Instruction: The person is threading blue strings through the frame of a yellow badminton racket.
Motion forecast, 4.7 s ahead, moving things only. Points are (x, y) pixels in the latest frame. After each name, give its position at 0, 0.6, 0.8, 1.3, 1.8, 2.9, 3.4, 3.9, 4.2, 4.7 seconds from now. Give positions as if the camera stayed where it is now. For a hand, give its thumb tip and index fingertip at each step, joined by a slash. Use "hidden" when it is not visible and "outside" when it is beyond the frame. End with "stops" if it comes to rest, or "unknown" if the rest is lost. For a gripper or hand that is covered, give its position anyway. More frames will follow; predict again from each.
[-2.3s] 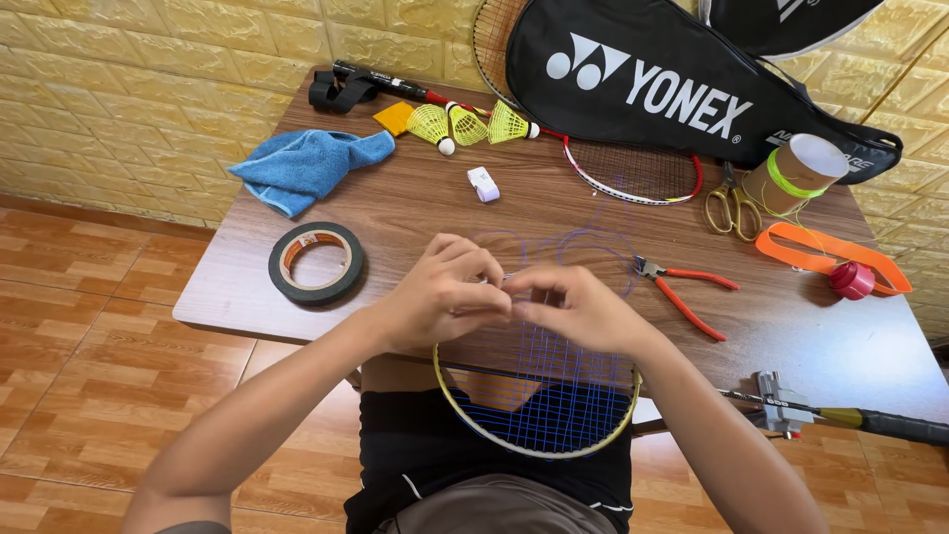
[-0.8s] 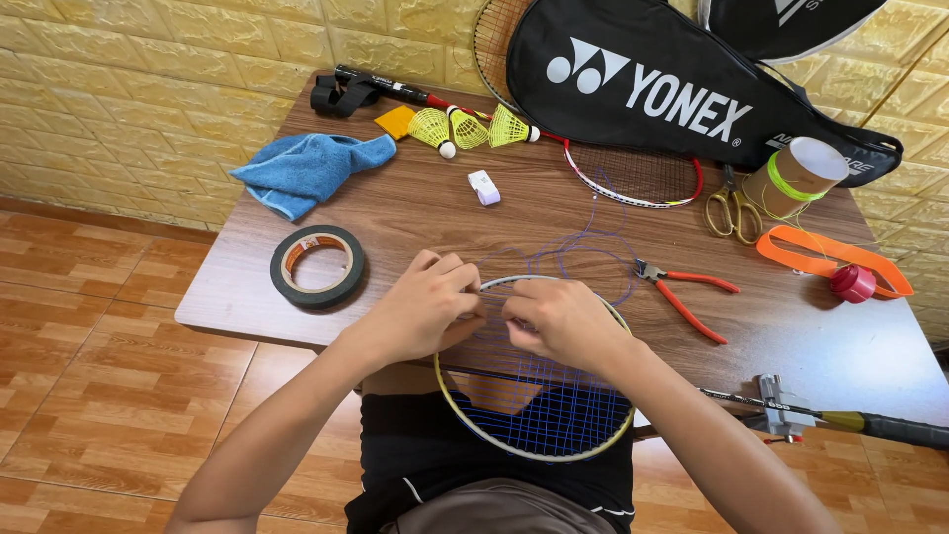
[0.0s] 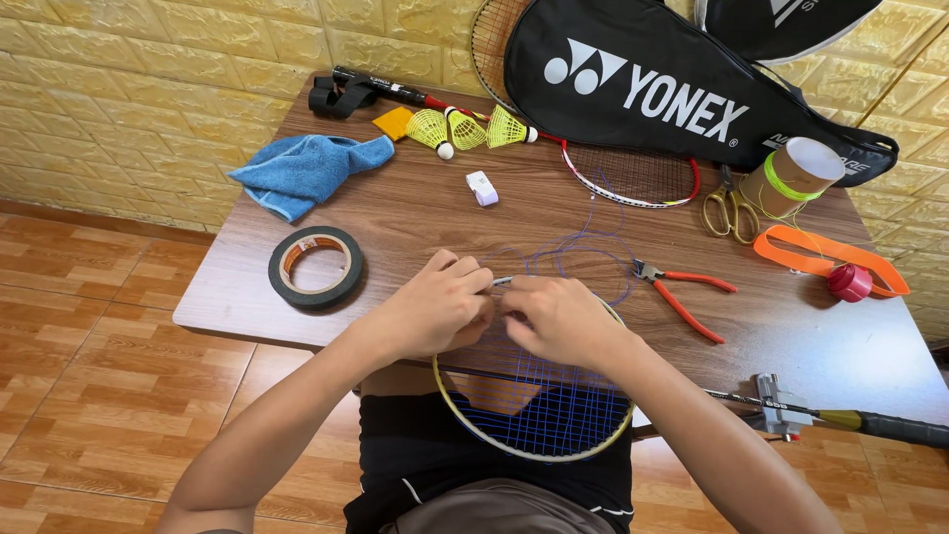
blue racket string: (549, 273) (547, 275) (547, 274) (545, 272) (544, 273) (525, 301) (529, 300) (526, 296) (516, 304) (511, 314)
left hand: (481, 332)/(476, 322) (480, 336)/(482, 316) (480, 335)/(479, 325) (487, 344)/(485, 335) (489, 343)/(484, 342) (474, 358)/(462, 349) (478, 355)/(466, 346) (482, 357)/(474, 347) (483, 356)/(476, 346) (512, 397)/(495, 375)
right hand: (511, 327)/(517, 320) (506, 321)/(513, 322) (505, 321)/(513, 323) (513, 328)/(506, 323) (522, 333)/(518, 318) (516, 358)/(513, 348) (511, 365)/(510, 355) (507, 357)/(512, 352) (541, 346)/(521, 336) (541, 341)/(520, 326)

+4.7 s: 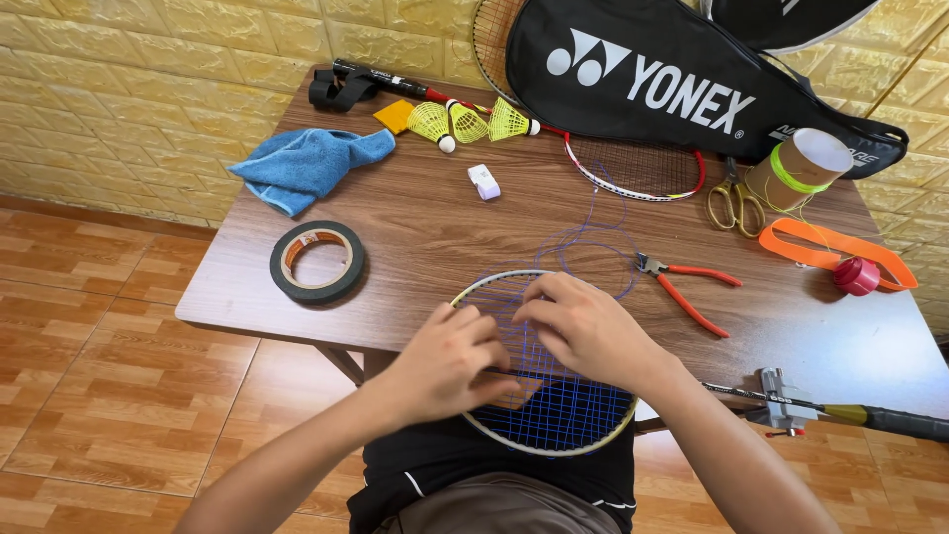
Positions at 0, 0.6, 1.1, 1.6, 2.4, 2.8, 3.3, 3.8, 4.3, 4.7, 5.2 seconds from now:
blue racket string: (512, 309) (513, 309) (522, 309) (530, 314) (529, 315) (530, 314) (530, 314) (530, 314) (531, 316) (529, 316) (528, 309)
left hand: (513, 391)/(496, 369) (514, 379)/(505, 371) (497, 341)/(496, 328) (517, 381)/(503, 371) (526, 398)/(508, 382) (521, 389)/(509, 380) (508, 382)/(502, 375) (512, 386)/(509, 379) (485, 384)/(476, 382) (489, 388)/(480, 385) (489, 385)/(484, 376)
right hand: (543, 335)/(522, 320) (543, 336)/(528, 325) (555, 344)/(538, 328) (579, 365)/(580, 322) (572, 365)/(571, 338) (570, 367)/(571, 342) (569, 369)/(568, 345) (570, 370)/(569, 345) (566, 371)/(570, 348) (543, 358)/(539, 343) (512, 375)/(500, 351)

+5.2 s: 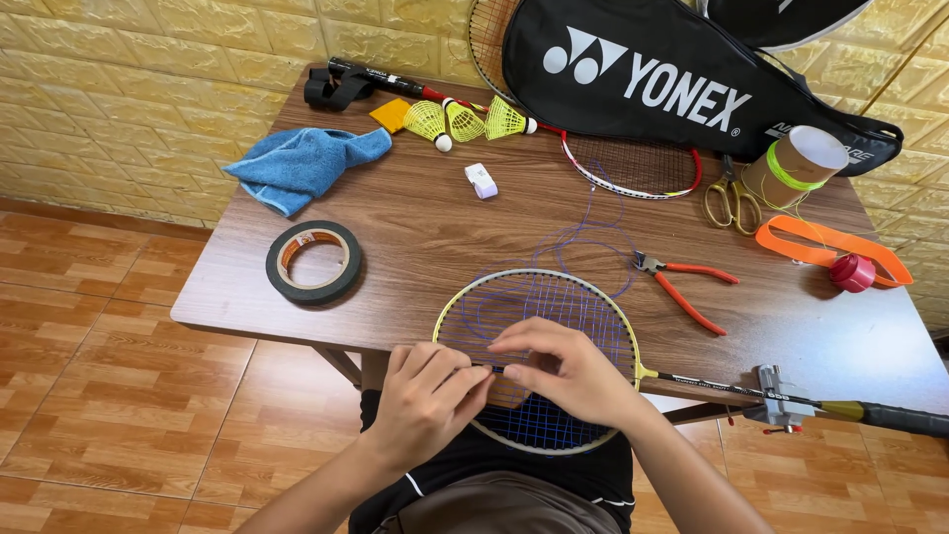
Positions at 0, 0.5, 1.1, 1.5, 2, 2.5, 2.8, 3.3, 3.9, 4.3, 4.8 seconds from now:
left hand: (488, 384)/(483, 374) (476, 379)/(468, 373) (470, 381)/(466, 369) (474, 389)/(472, 376) (476, 393)/(476, 377) (452, 410)/(475, 393) (462, 402)/(484, 384) (462, 401)/(489, 391) (448, 394)/(483, 390) (437, 387)/(479, 389) (428, 384)/(480, 387)
right hand: (511, 373)/(499, 350) (495, 372)/(494, 370) (497, 376)/(498, 366) (494, 370)/(502, 367) (496, 369)/(505, 366) (496, 363)/(505, 360) (496, 368)/(505, 365) (506, 379)/(495, 366) (500, 406)/(503, 393) (495, 398)/(500, 387) (498, 406)/(504, 385)

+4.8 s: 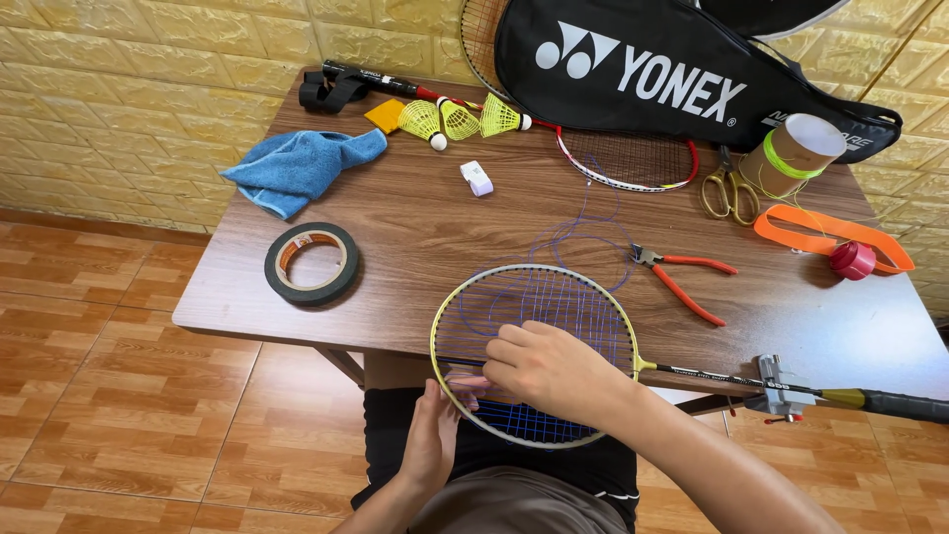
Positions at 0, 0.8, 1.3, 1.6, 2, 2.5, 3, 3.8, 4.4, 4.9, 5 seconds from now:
left hand: (427, 380)/(480, 381) (454, 392)/(480, 389) (447, 399)/(473, 397) (446, 401)/(468, 395) (456, 405)/(492, 401) (432, 393)/(488, 399) (420, 386)/(485, 399) (426, 390)/(486, 394) (455, 412)/(450, 417) (471, 421)/(490, 411) (472, 421)/(493, 410)
right hand: (496, 399)/(501, 378) (582, 374)/(588, 367) (520, 396)/(488, 370) (506, 386)/(490, 358) (499, 402)/(493, 383) (515, 403)/(499, 393) (512, 406)/(495, 394) (530, 397)/(525, 389) (518, 410)/(493, 383) (516, 410)/(510, 396) (519, 414)/(509, 402)

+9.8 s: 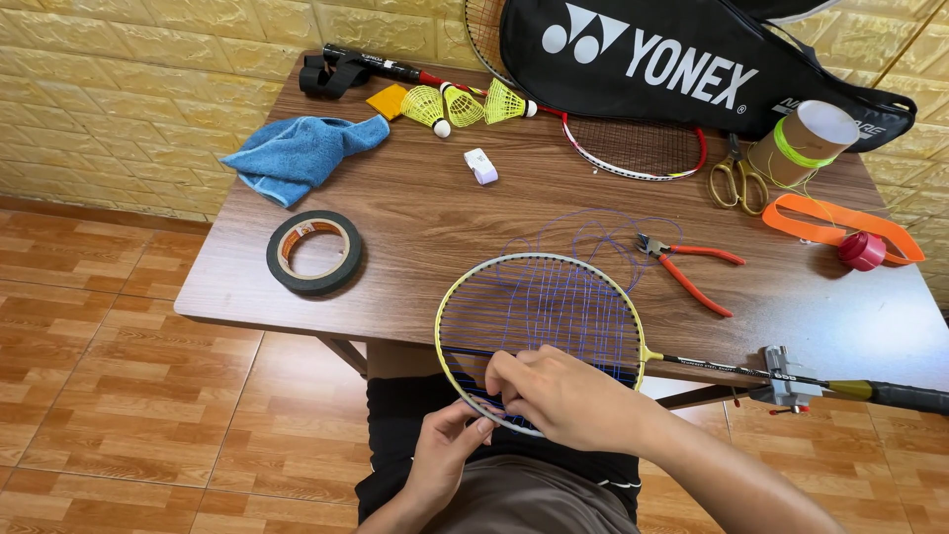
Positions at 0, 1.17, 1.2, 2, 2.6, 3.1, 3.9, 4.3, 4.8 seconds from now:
blue racket string: (552, 306) (552, 307) (552, 307) (554, 307) (548, 334) (554, 331) (547, 343) (546, 348) (539, 349)
left hand: (489, 422)/(499, 415) (492, 426)/(504, 417) (493, 426)/(504, 417) (494, 431)/(503, 432) (297, 422)/(299, 422) (329, 423)/(324, 418) (299, 465)/(308, 468) (309, 432)/(311, 418) (457, 432)/(459, 439)
right hand: (508, 409)/(503, 391) (515, 397)/(498, 376) (517, 397)/(498, 375) (512, 409)/(503, 391) (504, 507)/(487, 484) (482, 462)/(472, 468) (556, 429)/(543, 435) (556, 429)/(551, 448) (552, 426)/(548, 439)

